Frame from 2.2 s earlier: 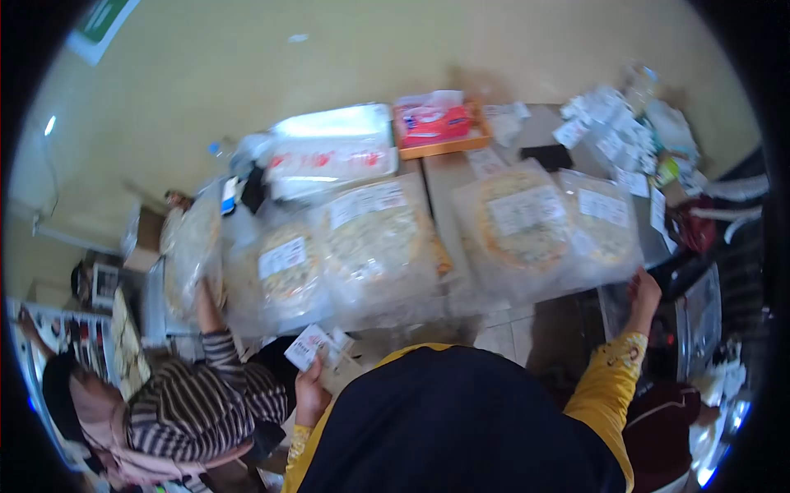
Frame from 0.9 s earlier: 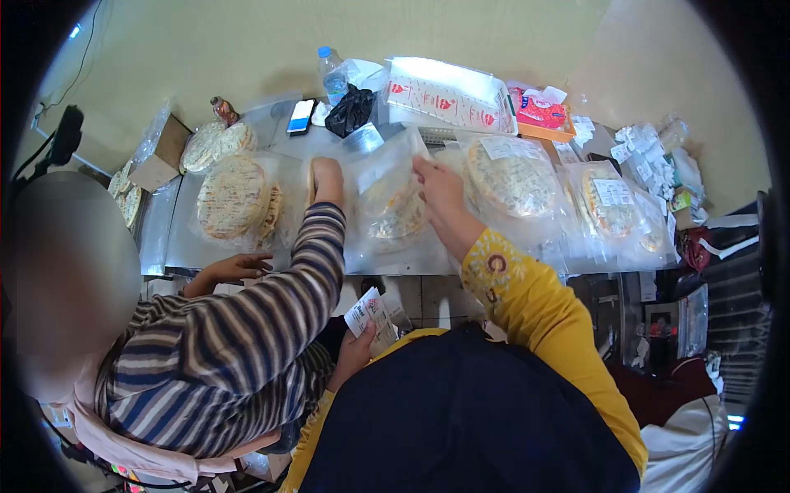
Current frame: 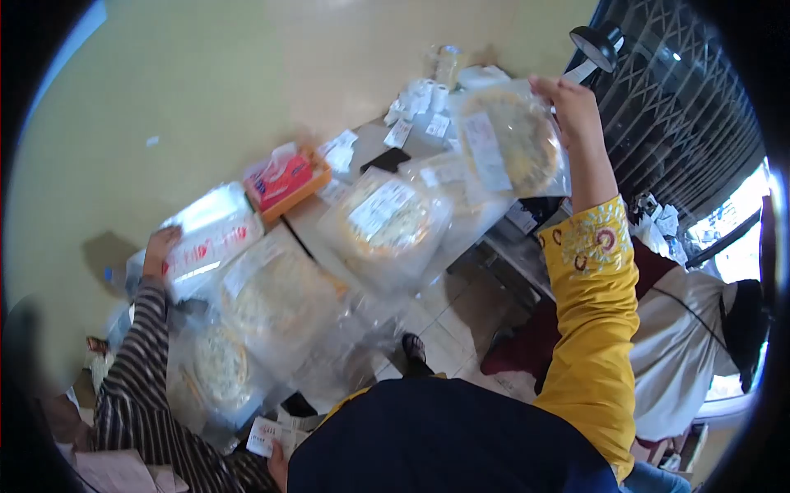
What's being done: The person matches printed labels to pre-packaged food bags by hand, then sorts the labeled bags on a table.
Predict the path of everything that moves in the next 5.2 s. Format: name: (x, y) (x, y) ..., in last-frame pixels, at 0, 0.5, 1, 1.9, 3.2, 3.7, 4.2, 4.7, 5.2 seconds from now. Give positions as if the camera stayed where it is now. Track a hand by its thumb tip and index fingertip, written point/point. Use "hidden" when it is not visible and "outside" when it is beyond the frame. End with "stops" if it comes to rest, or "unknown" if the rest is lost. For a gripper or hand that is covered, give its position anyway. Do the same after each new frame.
stack of printed labels: (272, 439) (320, 380) (278, 384) (229, 450) (242, 422) (231, 431) (217, 444) (219, 443) (272, 458)
bagged pizza: (509, 142) (517, 140) (485, 173) stops
left hand: (237, 361)/(239, 355) (244, 275)/(245, 275) (268, 382)/(270, 367) (211, 444)/(223, 422) (226, 422)/(234, 396) (211, 435)/(225, 407) (204, 451)/(213, 424) (214, 453)/(222, 426) (262, 458)/(266, 444)
right hand: (533, 79)/(537, 90) (541, 111)/(540, 117) (526, 140)/(525, 137) (242, 426)/(236, 421) (239, 422)/(241, 416) (237, 443)/(238, 437) (226, 460)/(229, 454) (240, 456)/(242, 446) (272, 446)/(271, 439)

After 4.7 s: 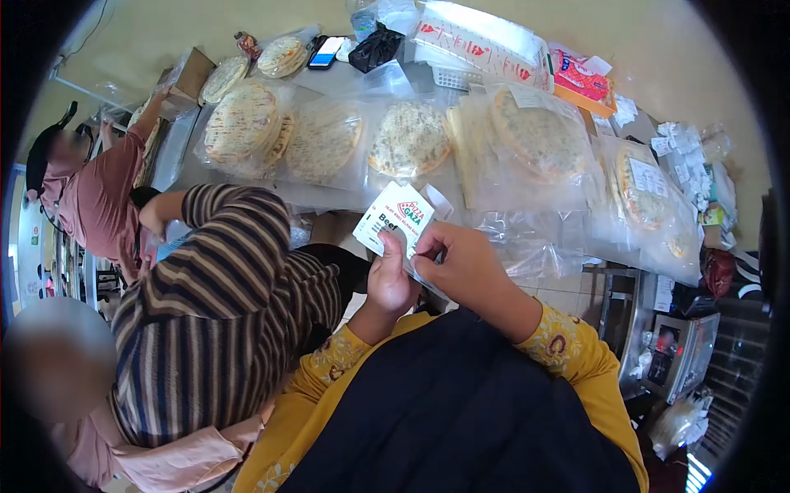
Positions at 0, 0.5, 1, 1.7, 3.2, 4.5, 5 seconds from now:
stack of printed labels: (397, 227) (407, 281) (371, 276) (340, 265) (334, 268) (381, 304) (440, 277)
bagged pizza: (325, 142) (325, 142) (325, 142) (325, 142) (325, 142) (726, 225) (716, 253)
white printed label: hidden hidden (381, 259) (385, 132) (314, 134) (725, 213) (720, 249)
left hand: (379, 234)/(420, 211) (399, 273)/(412, 261) (361, 276)/(371, 264) (334, 262)/(344, 253) (327, 264)/(340, 261) (364, 297)/(384, 286) (427, 281)/(440, 275)
right hand: (417, 263)/(428, 253) (430, 271)/(432, 263) (397, 265)/(400, 261) (392, 128)/(397, 126) (334, 132)/(334, 132) (758, 211)/(754, 201) (742, 259)/(739, 251)

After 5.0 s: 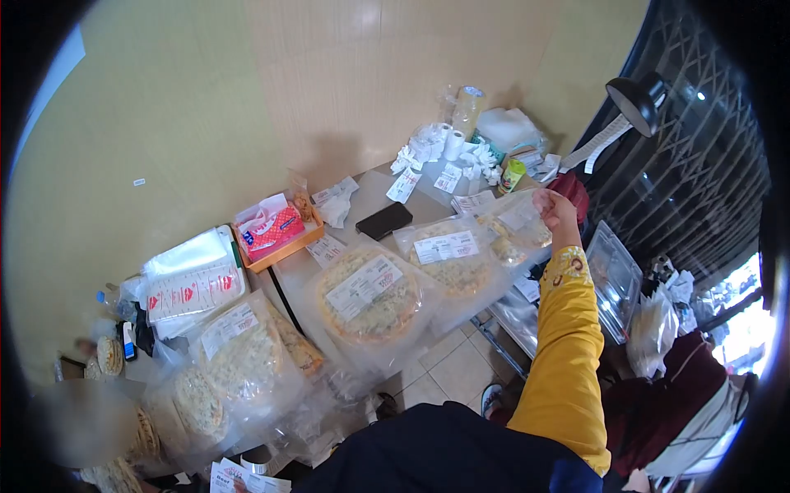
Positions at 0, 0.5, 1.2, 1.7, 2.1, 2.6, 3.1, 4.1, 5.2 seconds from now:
stack of printed labels: (244, 478) (225, 458) (198, 487) outside outside (199, 472) (195, 474) outside outside
bagged pizza: (518, 222) (500, 232) (500, 232) (500, 232) (500, 232) (500, 232) (500, 232) (500, 232) hidden
white printed label: hidden hidden hidden hidden hidden (197, 473) (197, 474) (209, 446) (167, 416)
left hand: (235, 485)/(248, 475) (216, 457)/(219, 436) (182, 482)/(193, 465) outside/(194, 483) (187, 492)/(202, 481) (190, 473)/(197, 453) (184, 479)/(197, 458) outside outside
right hand: (551, 191)/(542, 189) (538, 201)/(536, 197) (217, 477)/(210, 473) outside outside (212, 486)/(213, 481) (213, 491)/(214, 483) (211, 440)/(215, 438) (167, 411)/(168, 409)

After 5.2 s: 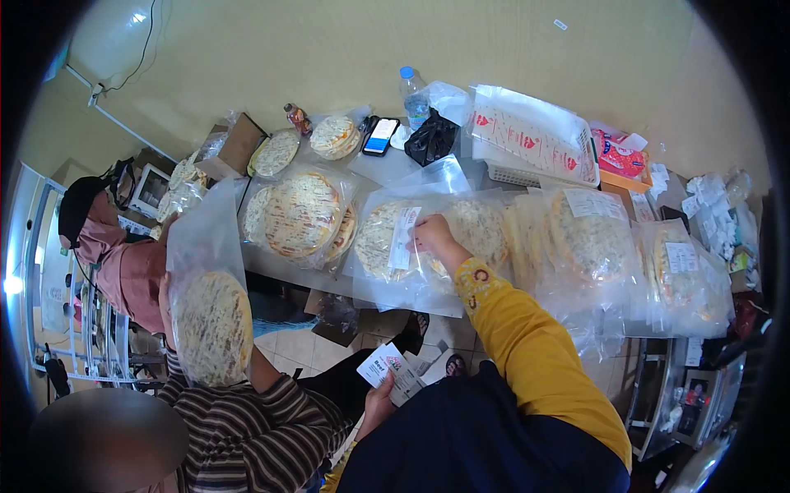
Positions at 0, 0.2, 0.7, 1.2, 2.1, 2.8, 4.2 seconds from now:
stack of printed labels: (390, 373) (391, 373) (392, 376) (415, 370) (623, 323) (673, 319) (675, 363)
bagged pizza: (389, 242) (389, 242) (390, 242) (647, 269) (719, 292) stops
left hand: (387, 372)/(396, 369) (387, 373)/(396, 368) (384, 374)/(394, 366) (408, 364)/(419, 347) (627, 314)/(621, 290) (679, 310)/(679, 294) (686, 354)/(683, 351)
right hand: (409, 232)/(411, 230) (407, 230)/(407, 231) (400, 212)/(401, 215) (697, 218)/(689, 214) (733, 316)/(735, 316) (698, 332)/(700, 323) (686, 391)/(687, 386)

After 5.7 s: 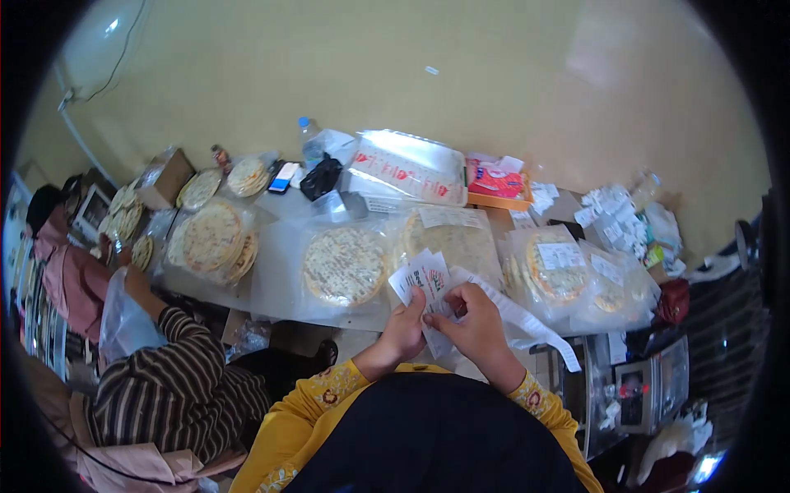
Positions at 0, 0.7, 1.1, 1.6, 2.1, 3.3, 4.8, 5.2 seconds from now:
stack of printed labels: (422, 290) (341, 361) (293, 356) (289, 362) (297, 369) (297, 368) (389, 370) (464, 304)
bagged pizza: (343, 264) (343, 264) (343, 264) (343, 264) (343, 264) (338, 266) (632, 282) (643, 283)
white printed label: (430, 290) (349, 361) (348, 340) (355, 338) (347, 288) (340, 256) (635, 269) (638, 269)
left hand: (414, 288)/(445, 285) (333, 353)/(348, 348) (285, 345)/(299, 339) (285, 352)/(297, 345) (291, 360)/(304, 355) (291, 360)/(307, 355) (375, 363)/(381, 342) (458, 291)/(459, 266)
right hand: (438, 313)/(449, 302) (358, 359)/(360, 356) (357, 341)/(361, 341) (363, 338)/(368, 339) (354, 297)/(357, 298) (335, 270)/(328, 258) (654, 293)/(652, 295) (637, 252)/(636, 244)

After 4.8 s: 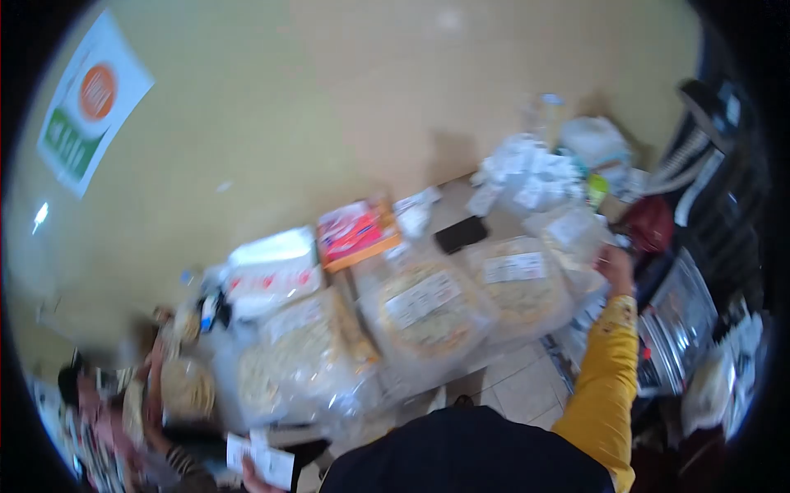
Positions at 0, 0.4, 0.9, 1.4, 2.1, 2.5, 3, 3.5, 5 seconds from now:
stack of printed labels: (260, 461) (241, 425) (228, 452) (226, 458) (242, 435) (220, 419) (211, 422) (253, 441) (268, 481)
white printed label: (569, 226) (553, 242) (505, 285) (505, 285) (505, 285) (505, 285) (505, 285) (505, 285) hidden
white printed label: hidden hidden hidden hidden hidden (221, 418) (214, 420) (255, 434) (256, 387)
left hand: (243, 459)/(251, 443) (224, 422)/(236, 397) (215, 445)/(233, 431) (213, 449)/(230, 440) (224, 422)/(244, 410) (209, 421)/(227, 398) (202, 425)/(218, 402) (241, 437)/(256, 426) (261, 480)/(273, 474)
right hand: (605, 244)/(603, 247) (470, 275)/(465, 264) (250, 448)/(247, 440) (240, 449)/(233, 443) (260, 431)/(251, 427) (237, 440)/(240, 436) (227, 442)/(231, 434) (268, 439)/(270, 431) (261, 393)/(264, 393)

